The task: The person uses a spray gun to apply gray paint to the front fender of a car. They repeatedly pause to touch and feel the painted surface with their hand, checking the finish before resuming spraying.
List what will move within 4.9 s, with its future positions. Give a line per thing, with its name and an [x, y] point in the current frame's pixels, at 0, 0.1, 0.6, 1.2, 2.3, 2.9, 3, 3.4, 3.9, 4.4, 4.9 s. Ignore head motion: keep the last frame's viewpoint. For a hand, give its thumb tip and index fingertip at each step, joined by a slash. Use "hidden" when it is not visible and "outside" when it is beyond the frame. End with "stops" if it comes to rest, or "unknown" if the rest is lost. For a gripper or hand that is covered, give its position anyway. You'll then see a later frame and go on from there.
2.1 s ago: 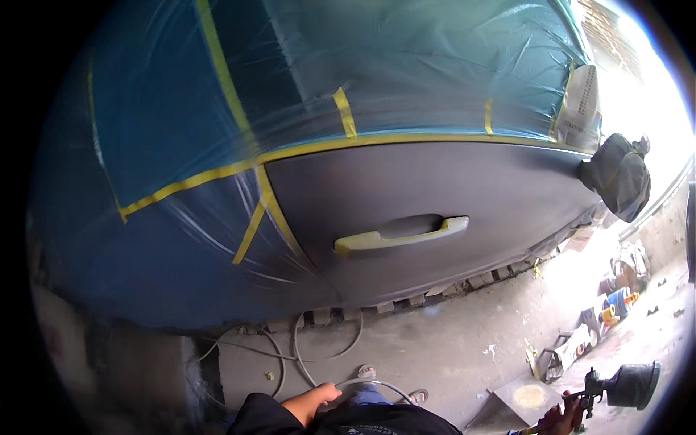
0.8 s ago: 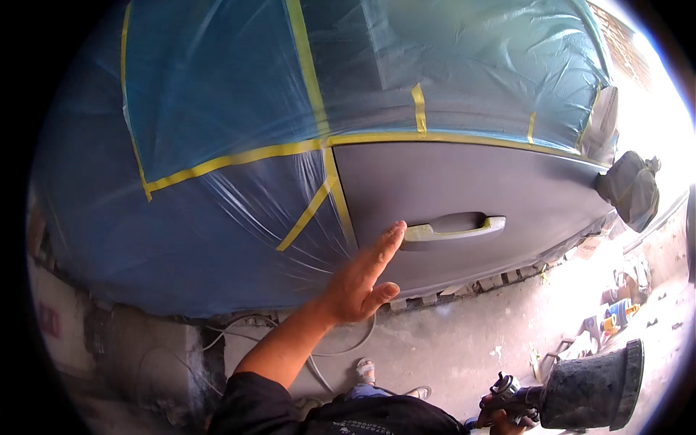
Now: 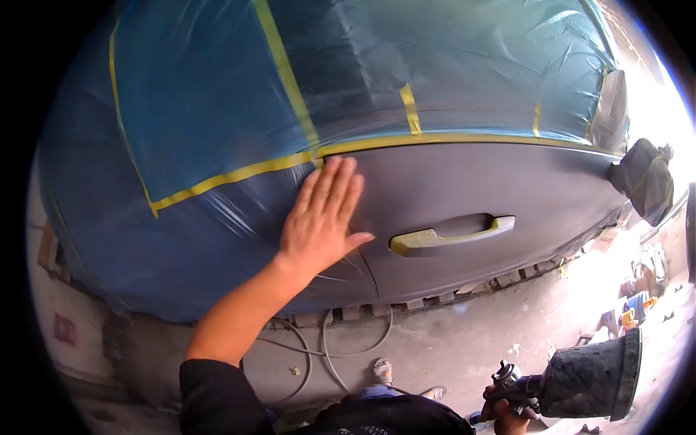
paint spray gun with gray cup: [568, 384] [565, 383] [565, 386] [564, 389] [549, 390] [541, 396] [534, 402] [539, 405] [579, 406] [581, 417] [586, 410]
gray air hose: [329, 364] [329, 364] [329, 364] [329, 364] [329, 364] [329, 364] [329, 364] [329, 364] [329, 364] [365, 382] [489, 402]
left hand: [375, 236]/[364, 173] [367, 240]/[352, 177] [383, 233]/[384, 169] [444, 217]/[446, 161] [345, 221]/[322, 156] [346, 240]/[331, 184] [380, 227]/[362, 166] [375, 222]/[361, 165] [513, 245]/[522, 195] [500, 311]/[495, 313] [514, 353]/[505, 362]
right hand: [495, 399]/[490, 395] [497, 399]/[493, 395] [500, 401]/[498, 397] [501, 401]/[497, 398] [484, 407]/[482, 407] [476, 412]/[474, 409] [472, 413]/[471, 410] [480, 414]/[478, 411] [521, 412]/[518, 403] [539, 419]/[536, 418] [560, 408]/[553, 412]

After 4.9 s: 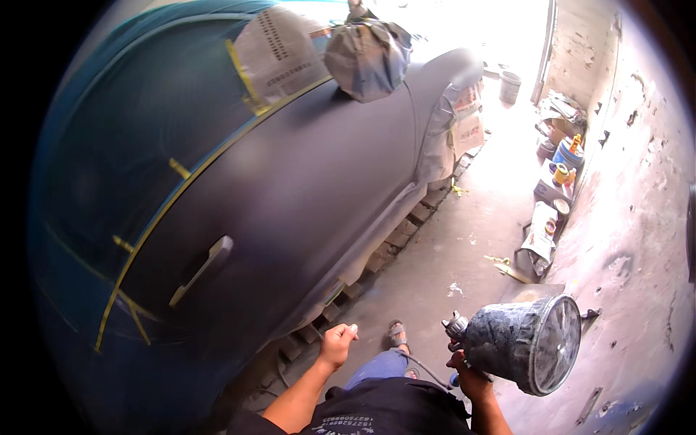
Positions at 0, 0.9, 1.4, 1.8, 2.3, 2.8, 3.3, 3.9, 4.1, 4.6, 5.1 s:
paint spray gun with gray cup: [509, 339] [554, 250] [557, 198] [564, 156] [549, 136] [530, 114] [526, 121] [529, 122] [529, 121] [531, 114] [528, 118]
gray air hose: [422, 366] [447, 307] [466, 283] [490, 238] [488, 225] [493, 219] [460, 326] [453, 328] [448, 322] [450, 299] [455, 291]
left hand: [354, 327]/[355, 338] [381, 284]/[379, 286] [416, 276]/[414, 281] [428, 284]/[425, 289] [440, 230]/[437, 239] [474, 261]/[473, 267] [484, 264]/[486, 269] [479, 258]/[481, 270] [478, 265]/[479, 275] [509, 288]/[513, 289] [523, 279]/[528, 279]
right hand: [452, 357]/[452, 363] [507, 250]/[505, 251] [525, 206]/[524, 212] [535, 165]/[531, 167] [522, 150]/[519, 153] [518, 132]/[518, 139] [519, 143]/[519, 147] [519, 144]/[520, 148] [517, 138]/[519, 143] [520, 135]/[519, 135] [519, 133]/[518, 137]

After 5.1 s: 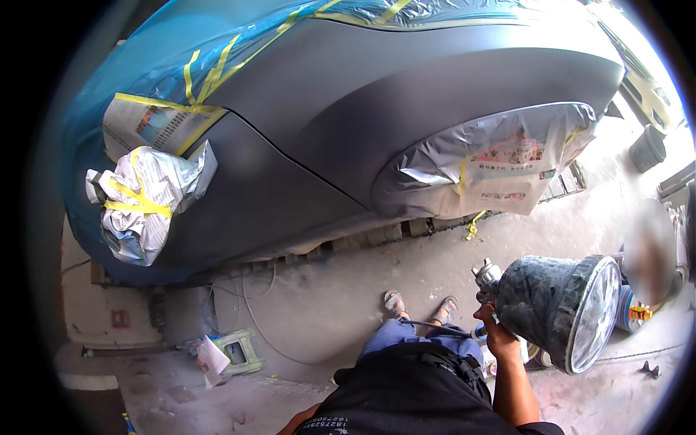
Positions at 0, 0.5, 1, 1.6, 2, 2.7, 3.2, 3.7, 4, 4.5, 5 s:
paint spray gun with gray cup: [542, 304] [548, 299] [573, 263] [626, 202] [599, 218] [324, 294] [210, 326] [290, 317] [375, 311] [517, 276] [586, 251]
gray air hose: [277, 350] [305, 319] [302, 294] [358, 329] [375, 334] [264, 401] [220, 401] [234, 385] [242, 383] [288, 372] [260, 332]
left hand: [328, 397]/[334, 401] [344, 378]/[349, 382] [359, 338]/[357, 343] [408, 342]/[413, 347] [436, 335]/[429, 338] [360, 365]/[346, 342] [280, 382]/[268, 364] [299, 371]/[298, 353] [325, 361]/[326, 353] [357, 319]/[358, 328] [333, 210]/[333, 215]
right hand: [484, 314]/[481, 314] [490, 298]/[487, 303] [504, 266]/[503, 258] [576, 234]/[573, 243] [562, 261]/[559, 258] [327, 350]/[332, 348] [237, 371]/[240, 366] [294, 356]/[294, 354] [348, 349]/[347, 343] [459, 319]/[460, 318] [508, 273]/[505, 264]

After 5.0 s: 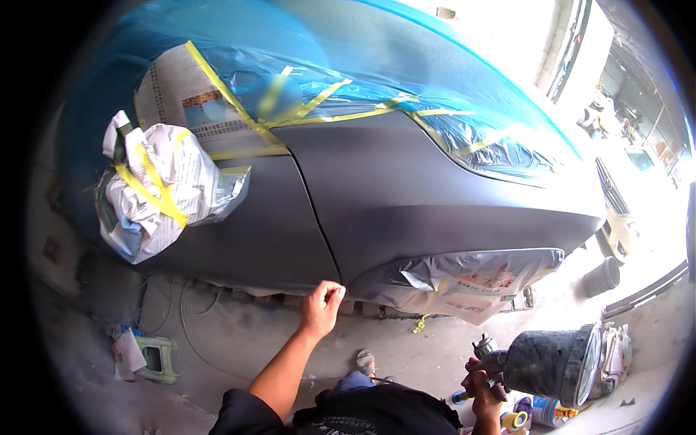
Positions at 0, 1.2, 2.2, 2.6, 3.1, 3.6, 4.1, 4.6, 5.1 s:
paint spray gun with gray cup: [535, 364] [607, 295] [529, 322] [527, 319] [529, 321] [534, 318] [542, 314] [550, 313] [548, 317]
gray air hose: [234, 375] [393, 362] [374, 359] [370, 358] [370, 357] [361, 358] [365, 355] [372, 350] [377, 348]
left hand: [342, 289]/[339, 292] [324, 260]/[324, 251] [293, 242]/[336, 216] [329, 239]/[354, 223] [341, 238]/[351, 218] [353, 228]/[330, 197] [346, 138]/[296, 127] [352, 152]/[310, 135] [354, 157]/[322, 128]
right hand: [475, 373]/[471, 366] [558, 313]/[553, 302] [475, 354]/[474, 355] [477, 357]/[476, 359] [477, 355]/[475, 359] [477, 356]/[476, 354] [486, 347]/[483, 349] [494, 341]/[490, 343] [496, 343]/[491, 350]

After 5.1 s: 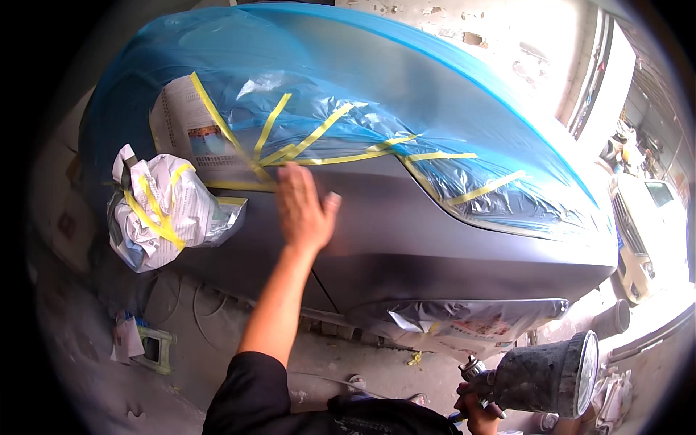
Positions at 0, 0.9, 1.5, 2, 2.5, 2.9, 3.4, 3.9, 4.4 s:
paint spray gun with gray cup: [527, 378] [528, 375] [525, 390] [524, 384] [522, 380] [527, 387] [529, 387] [549, 389] [571, 398]
gray air hose: [348, 383] [358, 383] [361, 385] [356, 386] [357, 391] [360, 389] [362, 385] [379, 386] [436, 398]
left hand: [346, 200]/[315, 170] [415, 199]/[403, 164] [358, 186]/[347, 159] [369, 228]/[363, 185] [455, 272]/[452, 228] [387, 248]/[356, 218] [358, 234]/[325, 208] [357, 226]/[334, 193] [522, 292]/[527, 257]
right hand: [467, 397]/[462, 403] [465, 400]/[463, 401] [465, 406]/[463, 407] [463, 404]/[460, 407] [457, 407]/[455, 409] [461, 409]/[461, 412] [468, 406]/[463, 410] [493, 400]/[489, 397] [521, 410]/[517, 412]

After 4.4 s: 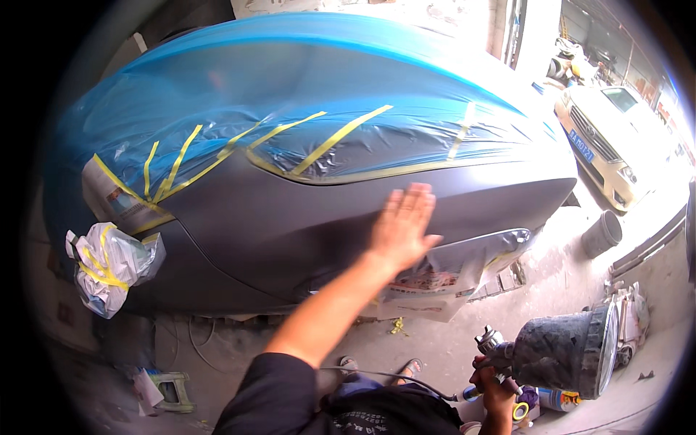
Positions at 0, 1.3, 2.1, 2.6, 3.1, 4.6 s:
paint spray gun with gray cup: [546, 352] [591, 315] [593, 295] [586, 306] [588, 314] [577, 306]
gray air hose: [370, 373] [514, 340] [561, 318] [570, 314] [575, 308] hidden
left hand: [438, 236]/[430, 195] [482, 208]/[481, 167] [539, 194]/[545, 165] [558, 197]/[567, 176] [551, 215]/[559, 196] unknown
right hand: [480, 374]/[476, 377] [555, 326]/[550, 330] [572, 309]/[571, 302] [576, 311]/[577, 303] [581, 312]/[582, 305] [577, 307]/[579, 297]

